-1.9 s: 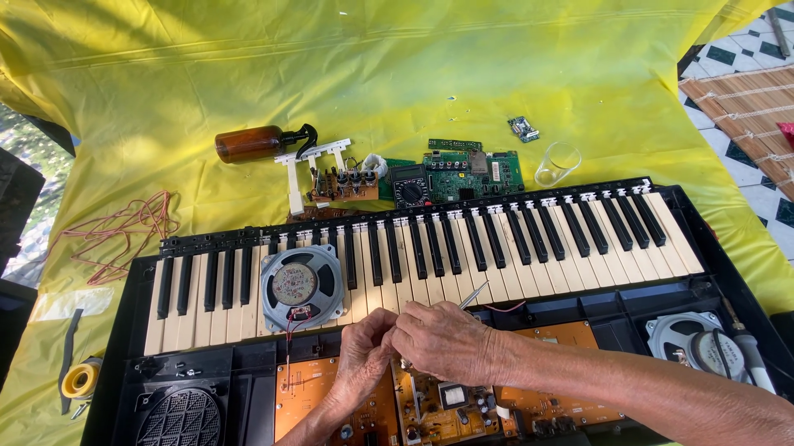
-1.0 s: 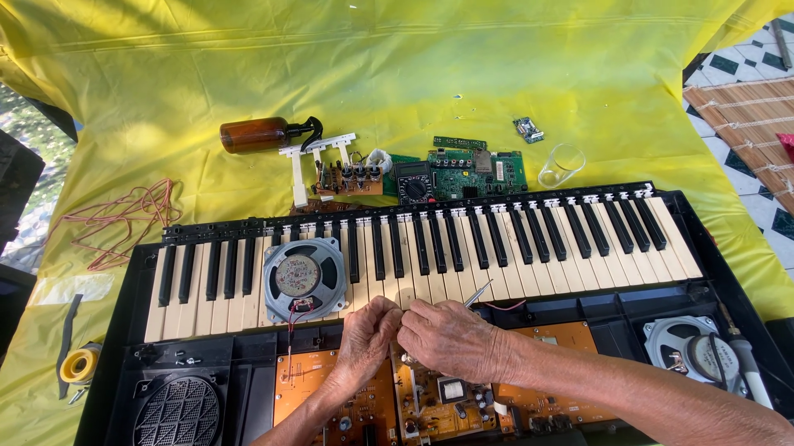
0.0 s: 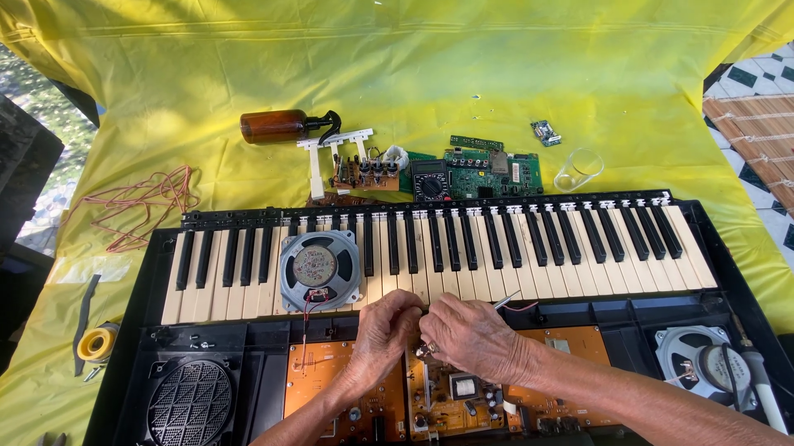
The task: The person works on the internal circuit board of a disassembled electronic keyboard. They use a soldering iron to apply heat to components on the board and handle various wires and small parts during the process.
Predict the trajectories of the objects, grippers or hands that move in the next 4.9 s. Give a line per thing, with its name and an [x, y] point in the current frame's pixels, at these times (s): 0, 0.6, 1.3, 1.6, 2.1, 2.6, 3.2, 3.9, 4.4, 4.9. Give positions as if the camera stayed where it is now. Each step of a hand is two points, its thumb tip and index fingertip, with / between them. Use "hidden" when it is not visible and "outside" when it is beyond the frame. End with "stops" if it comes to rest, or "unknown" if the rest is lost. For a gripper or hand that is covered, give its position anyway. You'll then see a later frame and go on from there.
small screwdriver with brass cap: [469, 322] [475, 322] [472, 322] [472, 323] [471, 326] [483, 324] [488, 329] [500, 336] [497, 345] [499, 351]
thin red and black wire: [511, 308] [515, 309] [518, 310] [521, 307] [436, 313] [446, 310] [448, 310] [452, 311] [455, 308] [461, 307]
left hand: [413, 310]/[422, 310] [418, 315]/[427, 316] [409, 332]/[422, 307] [418, 336]/[420, 309] [410, 332]/[421, 335] [403, 334]/[426, 326] [392, 335]/[416, 320] [395, 320]/[413, 319] [393, 316]/[408, 315] [395, 313]/[411, 314]
right hand: [429, 352]/[435, 331] [436, 352]/[441, 328] [427, 328]/[438, 324] [432, 330]/[442, 325] [438, 331]/[450, 327] [457, 320]/[466, 319] [469, 317]/[471, 319] [470, 326]/[481, 321] [465, 331]/[476, 329] [470, 332]/[477, 332]

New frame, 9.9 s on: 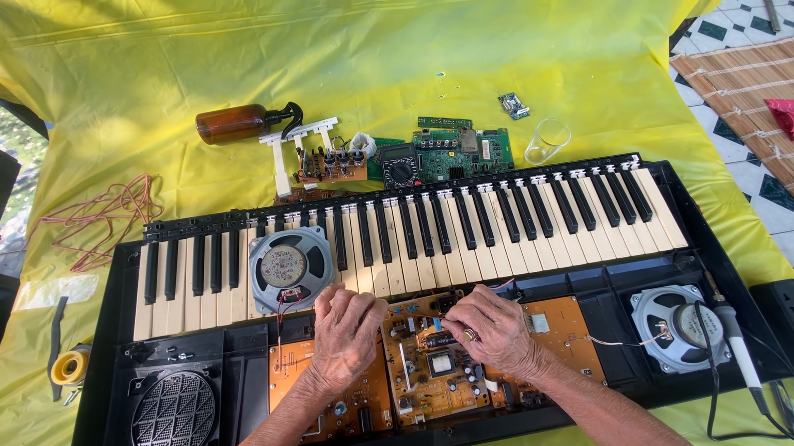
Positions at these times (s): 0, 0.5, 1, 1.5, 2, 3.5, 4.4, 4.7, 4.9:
small screwdriver with brass cap: [470, 333] [471, 334] [472, 334] [472, 332] [472, 333] [462, 316] [484, 294] [465, 293] [424, 299]
thin red and black wire: [437, 290] [436, 289] [436, 289] [435, 291] [434, 293] [419, 296] [435, 291] [424, 292] [393, 302]
left hand: [359, 310]/[382, 306] [361, 310]/[383, 306] [362, 310]/[383, 307] [363, 312]/[382, 307] [361, 310]/[382, 307] [348, 298]/[361, 299] [379, 306]/[384, 310] stops
right hand: [442, 319]/[450, 316] [442, 319]/[451, 316] [443, 319]/[450, 317] [443, 318]/[450, 316] [442, 319]/[450, 315] [447, 302]/[449, 306] [463, 290]/[466, 288] [440, 291]/[445, 289] [403, 295]/[409, 293]

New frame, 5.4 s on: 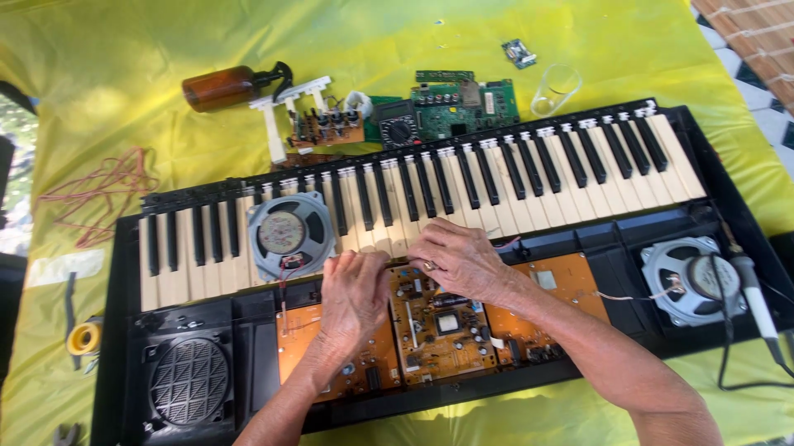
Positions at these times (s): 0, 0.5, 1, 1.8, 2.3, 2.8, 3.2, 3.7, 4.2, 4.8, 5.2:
small screwdriver with brass cap: [432, 264] [435, 268] [440, 272] [445, 269] [447, 285] [440, 295] [432, 287] [433, 280] [454, 253] [443, 253] [455, 246]
thin red and black wire: [399, 261] [401, 260] [407, 264] [402, 266] [406, 262] [408, 260] [397, 266] [396, 264] [390, 262] [376, 263] [393, 267]
left hand: [384, 273]/[388, 263] [392, 285]/[390, 272] [386, 279]/[391, 264] [387, 271]/[395, 269] [376, 272]/[394, 268] [381, 270]/[396, 266] [389, 274]/[399, 272] [387, 267]/[393, 268] [389, 270]/[379, 246] [389, 275]/[371, 250] [394, 279]/[377, 257]
right hand: [410, 258]/[415, 258] [411, 261]/[408, 264] [411, 265]/[413, 264] [408, 268]/[415, 269] [413, 275]/[417, 281] [414, 277]/[414, 285] [400, 276]/[400, 279] [396, 276]/[402, 274] [406, 271]/[413, 273] [401, 273]/[385, 263] [412, 268]/[410, 262]

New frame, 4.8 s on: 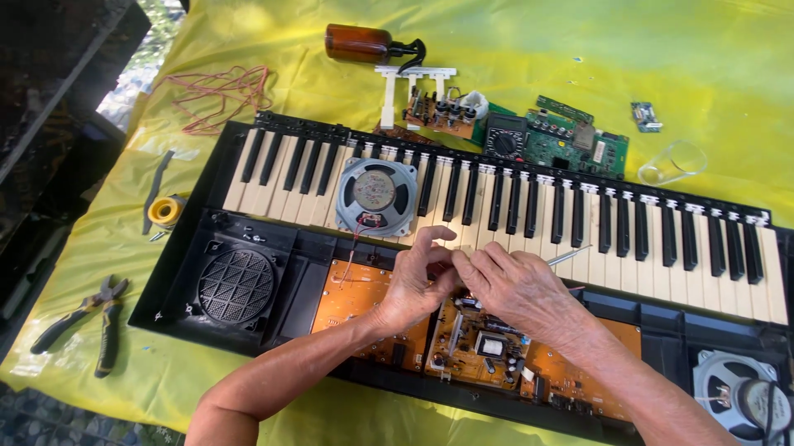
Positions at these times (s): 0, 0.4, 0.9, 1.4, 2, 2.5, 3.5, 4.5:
brown power supply circuit board: [481, 334] [478, 336] [482, 333] [479, 332] [482, 332] [483, 333] [462, 336] [468, 342]
small screwdriver with brass cap: [524, 273] [532, 271] [499, 259] [496, 275] [520, 256] [497, 254] hidden [530, 265]
thin red and black wire: [454, 255] [466, 265] [471, 266] [468, 266] hidden hidden hidden hidden
left hand: [460, 270]/[456, 242] [466, 276]/[459, 250] [468, 270]/[468, 270] [467, 268]/[466, 266] [471, 272]/[469, 269] [471, 263]/[466, 270] [464, 288]/[463, 284] [452, 281]/[453, 286]
right hand: [474, 274]/[463, 259] [481, 274]/[481, 268] [471, 262]/[480, 277] [477, 284]/[470, 272] [471, 265]/[471, 268] [457, 263]/[457, 261] [486, 277]/[494, 288] [493, 282]/[470, 271]

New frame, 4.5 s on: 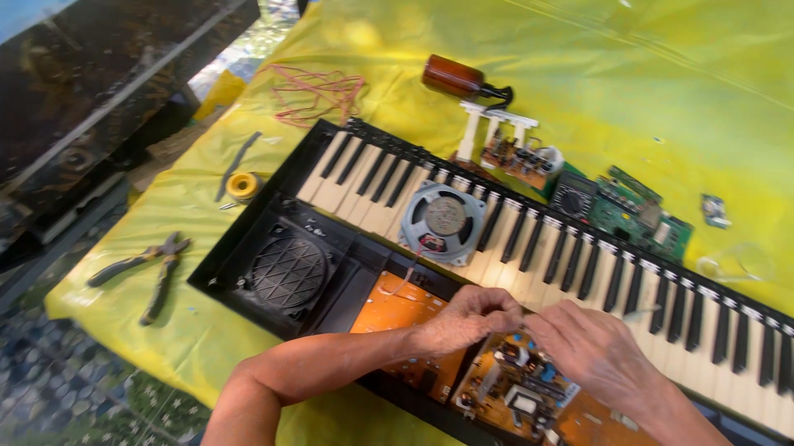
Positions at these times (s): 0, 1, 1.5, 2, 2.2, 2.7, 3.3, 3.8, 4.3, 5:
brown power supply circuit board: [516, 387] [543, 391] stops
small screwdriver with brass cap: [593, 326] [553, 318] [557, 331] [587, 344] [599, 341] [621, 347] [628, 347] [612, 331] [636, 337] [612, 344]
thin red and black wire: hidden hidden [534, 325] [550, 323] [555, 320] [565, 324] [569, 326] [570, 328] [577, 329] [561, 322]
left hand: [516, 322]/[515, 327] [534, 334]/[522, 331] [533, 319]/[525, 326] [533, 312]/[529, 320] [536, 312]/[532, 319] [534, 307]/[530, 315] [536, 318]/[532, 322] [542, 320]/[537, 329] [546, 304]/[545, 321] [528, 307]/[532, 308]
right hand: [547, 333]/[529, 317] [532, 317]/[543, 325] [540, 326]/[548, 331] [561, 339]/[567, 342] [569, 327]/[569, 334] [580, 338]/[589, 338] [596, 329]/[596, 341] [577, 319]/[582, 333] [595, 321]/[593, 330] [576, 337]/[585, 331]

